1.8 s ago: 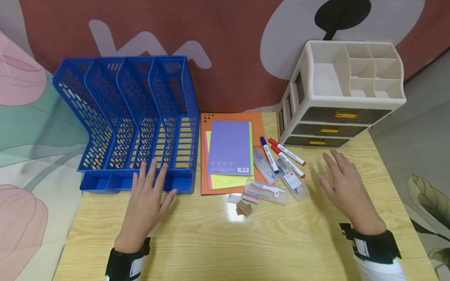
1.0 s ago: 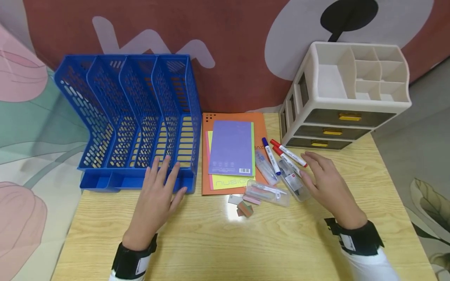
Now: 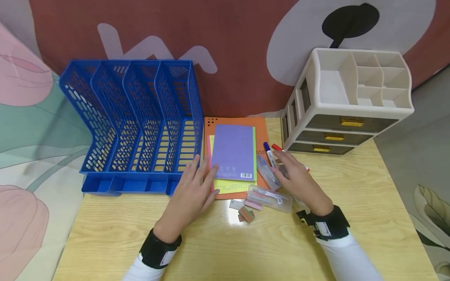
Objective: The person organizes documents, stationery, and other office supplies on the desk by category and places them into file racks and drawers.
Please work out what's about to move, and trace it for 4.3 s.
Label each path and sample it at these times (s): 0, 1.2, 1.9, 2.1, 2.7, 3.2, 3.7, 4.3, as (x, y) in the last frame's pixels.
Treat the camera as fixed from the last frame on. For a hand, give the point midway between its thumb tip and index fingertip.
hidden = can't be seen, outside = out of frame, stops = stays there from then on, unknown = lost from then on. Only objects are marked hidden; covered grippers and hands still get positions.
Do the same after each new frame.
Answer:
purple notebook with green spine: (234, 153) (234, 153) (234, 153) (234, 152) (234, 148) (243, 141) (246, 134) (236, 134)
left hand: (219, 178) (236, 174) (229, 170) (227, 170) (230, 170) (230, 162) (227, 152) (221, 143)
right hand: (274, 161) (264, 147) (262, 142) (262, 141) (251, 150) (259, 148) (263, 146) (254, 155)

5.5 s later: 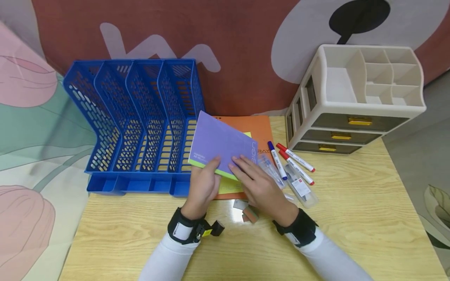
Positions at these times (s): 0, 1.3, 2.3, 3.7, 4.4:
purple notebook with green spine: (224, 146) (178, 141) (163, 122) (188, 111) (191, 118)
left hand: (217, 149) (176, 152) (161, 130) (187, 111) (193, 110)
right hand: (237, 174) (270, 175) (293, 176) (305, 181) (306, 179)

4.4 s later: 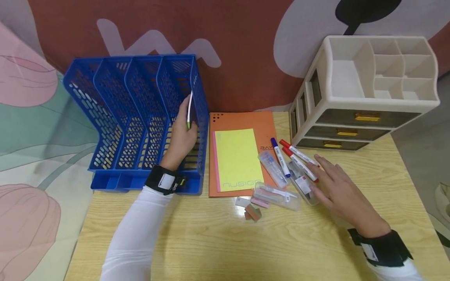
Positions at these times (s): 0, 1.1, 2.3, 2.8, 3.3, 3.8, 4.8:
left hand: (193, 107) (193, 115) (214, 151) (227, 157) (227, 160) (224, 156) (227, 152)
right hand: (310, 177) (295, 157) (264, 156) (257, 160) stops

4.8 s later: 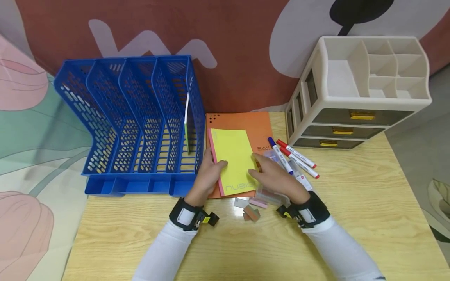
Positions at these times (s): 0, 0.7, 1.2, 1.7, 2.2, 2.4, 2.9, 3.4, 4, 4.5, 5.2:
yellow notebook with pink spine: (233, 161) (231, 154) (226, 154) (224, 158) (216, 155) (208, 154) (179, 155) (143, 156) (134, 143) (148, 123) (164, 113)
left hand: (224, 153) (217, 149) (217, 149) (220, 155) (214, 162) (206, 162) (177, 163) (142, 162) (130, 149) (147, 129) (163, 118)
right hand: (253, 161) (252, 157) (253, 155) (252, 156) (252, 156) (258, 156) (272, 161) (279, 166) (286, 169) (288, 173) (289, 173)

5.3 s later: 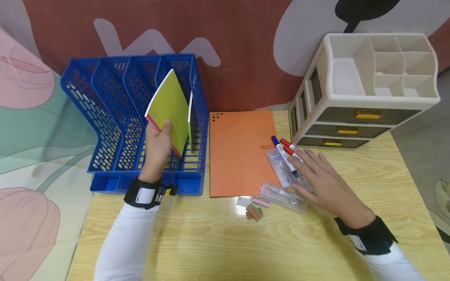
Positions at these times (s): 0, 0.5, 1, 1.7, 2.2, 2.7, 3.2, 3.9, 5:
yellow notebook with pink spine: (169, 112) (176, 111) (181, 110) (183, 115) (185, 117) (185, 120) stops
left hand: (169, 116) (178, 116) (183, 113) (186, 123) (190, 127) (186, 131) (177, 145) (205, 158) (225, 157)
right hand: (293, 172) (289, 175) (285, 178) (284, 178) (280, 177) (279, 172) (279, 163) (263, 162) (254, 170)

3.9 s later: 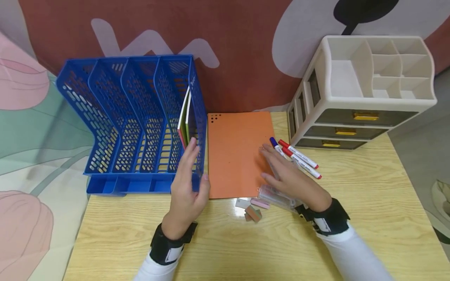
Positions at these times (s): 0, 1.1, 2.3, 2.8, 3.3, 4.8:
left hand: (204, 160) (224, 158) (220, 157) (220, 154) (219, 149) (224, 150)
right hand: (262, 163) (253, 172) (262, 175) (263, 173) (266, 171) (268, 170)

